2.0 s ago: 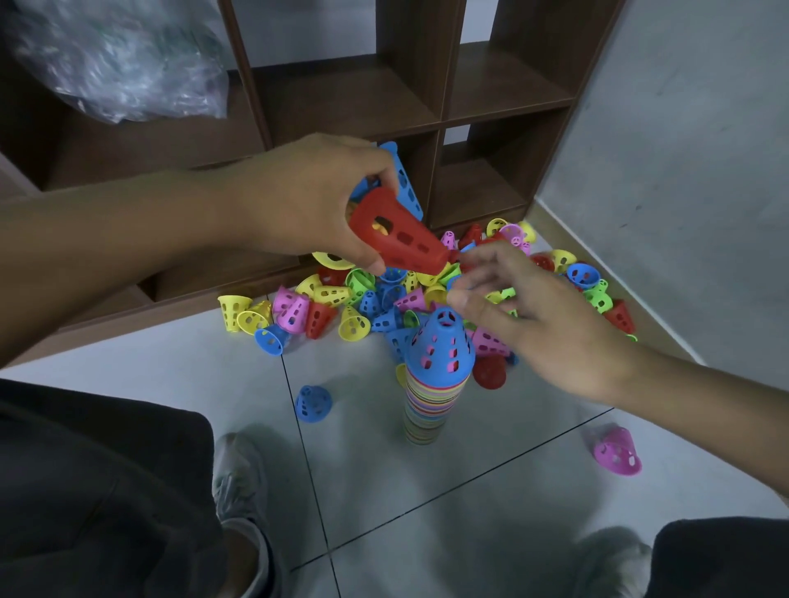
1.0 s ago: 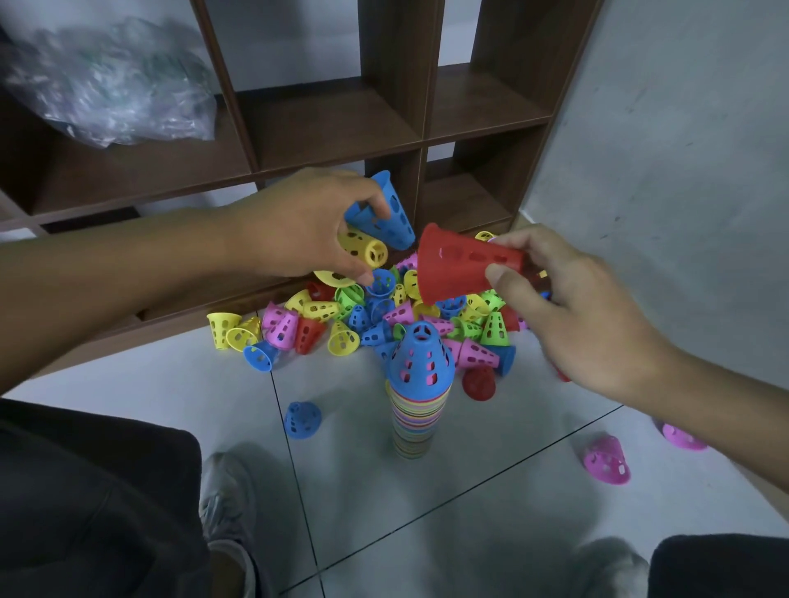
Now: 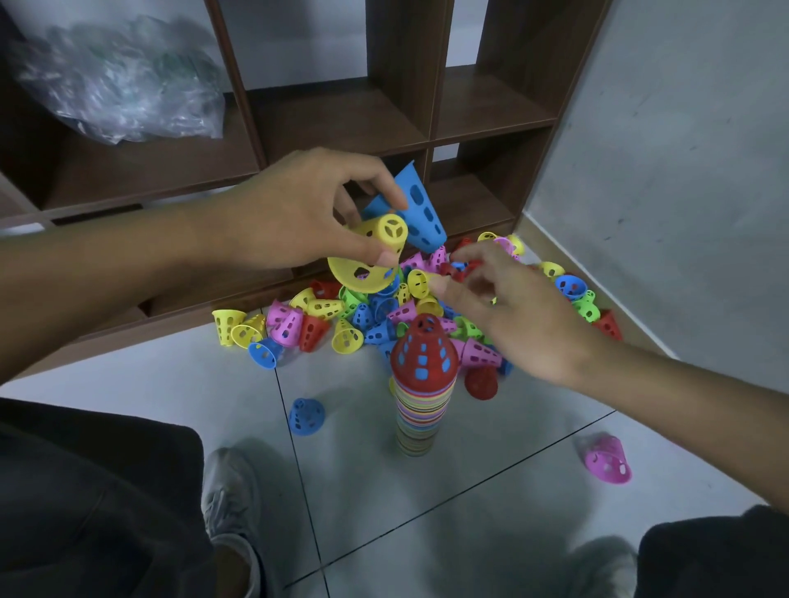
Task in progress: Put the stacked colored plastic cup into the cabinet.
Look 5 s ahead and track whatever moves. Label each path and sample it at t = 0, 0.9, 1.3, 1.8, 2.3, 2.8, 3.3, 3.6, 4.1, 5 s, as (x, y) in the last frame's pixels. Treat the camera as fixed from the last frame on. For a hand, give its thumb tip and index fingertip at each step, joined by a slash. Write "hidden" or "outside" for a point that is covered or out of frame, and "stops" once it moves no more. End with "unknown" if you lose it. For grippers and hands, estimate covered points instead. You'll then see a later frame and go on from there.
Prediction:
yellow perforated plastic cup: (371, 253) (438, 318) (443, 361) (429, 381) (429, 381) hidden hidden hidden hidden hidden
blue perforated plastic cup: (413, 210) (491, 239) (498, 244) (474, 282) (427, 342) (434, 359) stops
left hand: (402, 259)/(409, 209) (449, 297)/(451, 278) (438, 341)/(453, 318) (376, 321)/(393, 293) (375, 302)/(387, 276) (443, 271)/(451, 247) (602, 349)/(600, 319) (609, 389)/(600, 350) (518, 411)/(532, 351) (489, 395)/(526, 363)
right hand: (435, 279)/(448, 259) (506, 260)/(511, 253) (513, 265)/(516, 257) (491, 281)/(496, 273) (427, 340)/(439, 310) (463, 358)/(465, 326) (645, 375)/(644, 358) (675, 402)/(672, 364) (624, 390)/(626, 339) (608, 405)/(609, 342)

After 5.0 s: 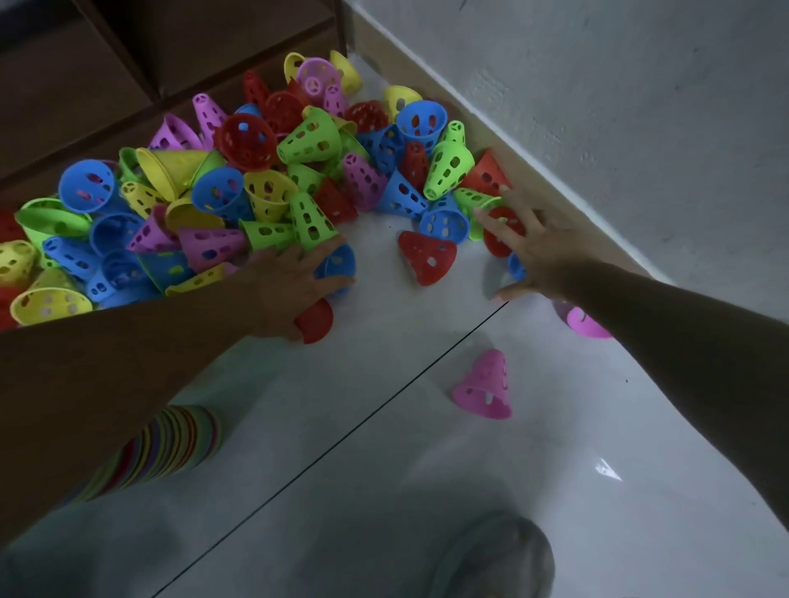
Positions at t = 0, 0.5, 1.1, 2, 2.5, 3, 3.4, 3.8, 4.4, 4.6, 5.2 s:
red perforated plastic cup: (313, 321) (327, 307) (337, 313) outside hidden hidden hidden hidden hidden hidden hidden
blue perforated plastic cup: (334, 264) (333, 261) (322, 257) outside hidden hidden hidden hidden hidden hidden hidden
pink perforated plastic cup: hidden hidden (281, 353) outside hidden hidden hidden hidden hidden hidden hidden
blue perforated plastic cup: (443, 222) (430, 232) (440, 234) outside hidden hidden hidden hidden hidden hidden hidden
blue perforated plastic cup: (518, 266) (490, 265) (480, 265) (534, 162) hidden hidden hidden hidden hidden hidden hidden
green perforated plastic cup: (475, 207) (452, 197) (450, 192) hidden hidden hidden hidden hidden hidden hidden hidden
red perforated plastic cup: (502, 231) (466, 221) hidden hidden hidden hidden hidden hidden hidden hidden hidden
pink perforated plastic cup: hidden hidden (251, 369) (149, 417) stops
left hand: (306, 336)/(357, 270) (331, 324)/(331, 257) (346, 321)/(326, 273) outside unknown
right hand: (486, 304)/(476, 204) (441, 254)/(450, 190) (454, 227)/(456, 190) (528, 12)/outside unknown

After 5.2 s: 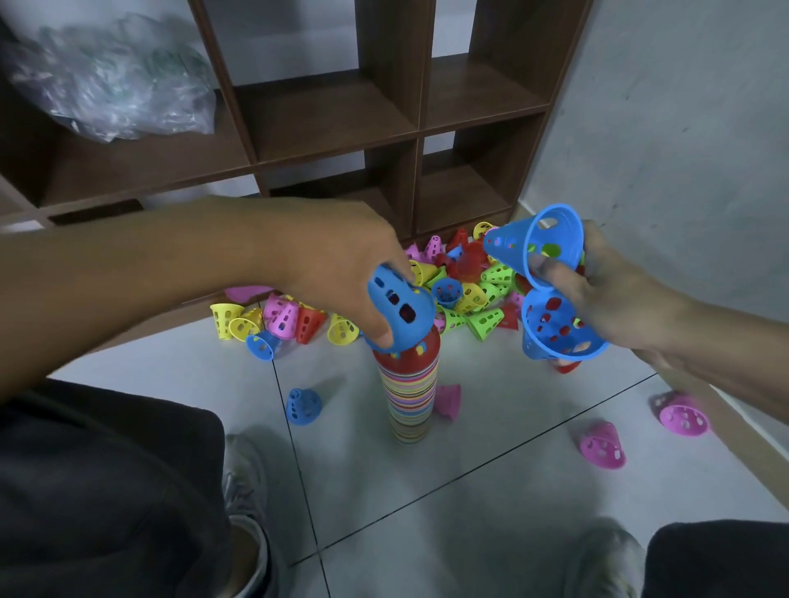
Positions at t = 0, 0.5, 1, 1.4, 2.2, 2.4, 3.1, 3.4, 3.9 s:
blue perforated plastic cup: (399, 309) (409, 334) (406, 338) (406, 338) hidden hidden hidden hidden hidden
pink perforated plastic cup: (248, 293) (272, 300) (344, 275) (394, 302) (407, 342) stops
blue perforated plastic cup: (538, 245) (552, 247) (542, 242) (538, 244) (513, 204) (511, 195) (500, 178) (451, 173) (394, 271)
blue perforated plastic cup: (560, 325) (571, 329) (561, 328) (556, 329) (467, 321) (433, 425) (564, 550) stops
green perforated plastic cup: hidden hidden hidden hidden (520, 249) (529, 244) (515, 232) (520, 244) (515, 261)
red perforated plastic cup: hidden hidden hidden hidden (511, 276) (498, 288) (503, 288) (517, 310) (516, 327)
left hand: (407, 337)/(417, 286) (411, 343)/(429, 279) (430, 182)/(432, 197) (457, 216)/(459, 224) (498, 232)/(495, 190) (501, 223)/(493, 183) (489, 205)/(476, 198) (452, 203)/(421, 178) (396, 281)/(376, 246)
right hand: (533, 250)/(541, 232) (546, 254)/(553, 238) (535, 249)/(543, 232) (530, 248)/(538, 237) (526, 216)/(510, 206) (534, 206)/(504, 212) (474, 260)/(500, 216) (484, 288)/(513, 241) (478, 311)/(507, 255)

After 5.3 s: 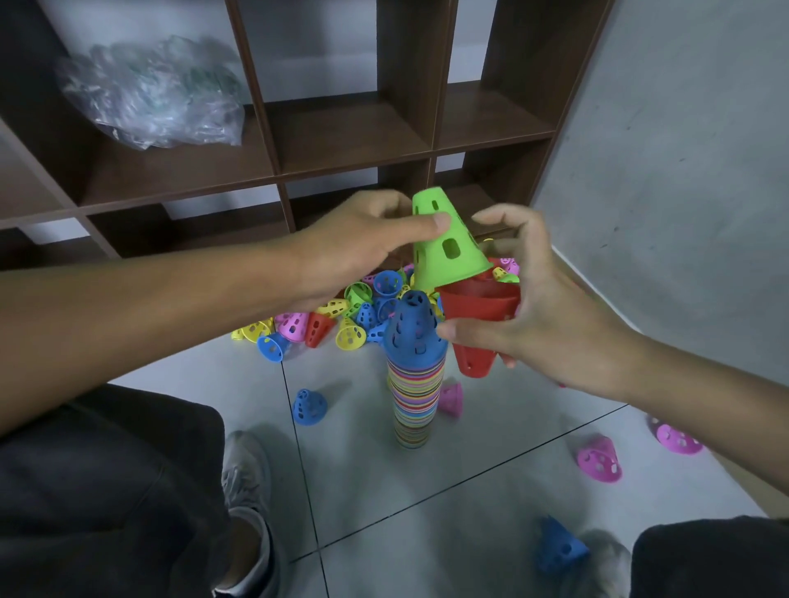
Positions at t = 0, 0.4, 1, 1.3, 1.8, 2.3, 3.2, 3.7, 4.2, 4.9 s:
blue perforated plastic cup: (558, 545) (558, 545) (558, 545) (558, 545) (558, 545) (558, 545) (558, 545) (558, 545) (558, 545) (549, 517)
green perforated plastic cup: (444, 243) (414, 275) (414, 330) (411, 331) (411, 331) (411, 331) hidden hidden hidden hidden
red perforated plastic cup: (478, 323) (500, 324) (502, 309) (482, 307) (455, 279) (422, 241) (415, 326) stops
left hand: (445, 223)/(441, 228) (425, 269)/(421, 251) (421, 329)/(430, 293) (435, 298)/(441, 266) (448, 257)/(448, 235) (451, 244)/(445, 215) (433, 337)/(454, 298) (541, 429)/(551, 413) (567, 494)/(565, 470) (548, 504)/(546, 497)
right hand: (445, 328)/(475, 221) (459, 347)/(496, 234) (461, 338)/(484, 230) (458, 324)/(474, 228) (457, 309)/(485, 213) (454, 362)/(484, 211) (531, 394)/(535, 287) (597, 426)/(596, 371) (623, 430)/(639, 417) (581, 450)/(600, 454)

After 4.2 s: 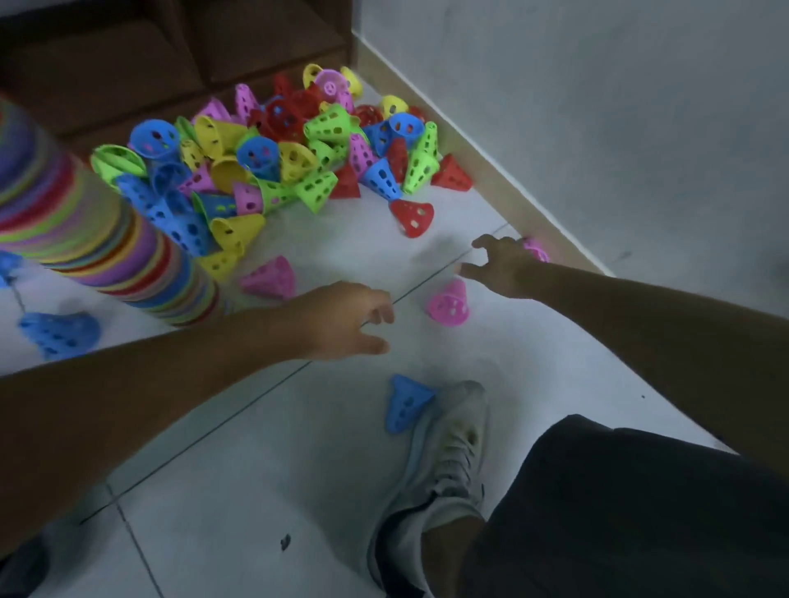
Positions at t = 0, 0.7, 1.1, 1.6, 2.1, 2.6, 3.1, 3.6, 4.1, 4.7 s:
blue perforated plastic cup: (406, 401) (390, 375) (339, 283) (325, 286) (344, 244) outside hidden hidden outside outside
pink perforated plastic cup: (449, 303) (444, 296) (485, 245) (501, 247) (464, 184) outside hidden hidden outside outside
pink perforated plastic cup: (535, 252) (535, 252) (537, 248) (500, 273) (464, 218) (387, 161) (172, 2) hidden outside hidden
pink perforated plastic cup: (270, 279) (270, 279) (251, 280) hidden hidden hidden outside outside outside outside
left hand: (387, 347)/(388, 320) (390, 362)/(388, 356) (333, 274)/(328, 273) (316, 272)/(310, 288) (339, 220)/(314, 246) outside unknown
right hand: (456, 260)/(478, 243) (426, 296)/(450, 296) (479, 258)/(496, 244) (491, 260)/(502, 247) (449, 193)/(455, 186) outside unknown

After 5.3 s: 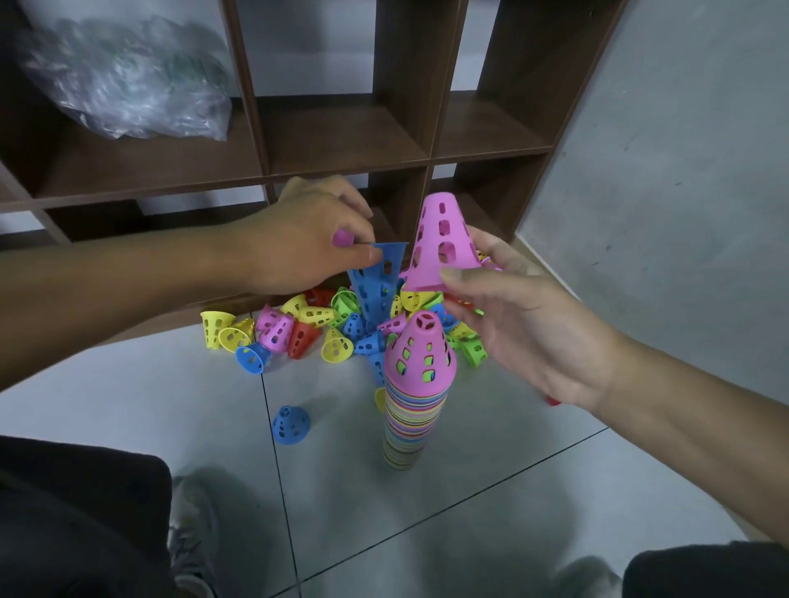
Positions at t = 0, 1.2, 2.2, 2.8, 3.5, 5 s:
blue perforated plastic cup: (376, 281) (400, 247) (485, 295) (424, 358) (424, 354) hidden
pink perforated plastic cup: (443, 243) (422, 353) (422, 353) hidden hidden hidden
pink perforated plastic cup: (344, 237) (352, 211) (393, 216) (355, 219) (458, 208) (418, 354)
left hand: (380, 249)/(374, 261) (393, 220)/(393, 232) (416, 251)/(432, 212) (395, 252)/(393, 196) (458, 194)/(444, 152) (371, 324)/(392, 288)
right hand: (445, 283)/(436, 233) (444, 310)/(441, 261) (511, 274)/(506, 291) (413, 349)/(428, 324) (433, 267)/(445, 224) (407, 352)/(413, 315)

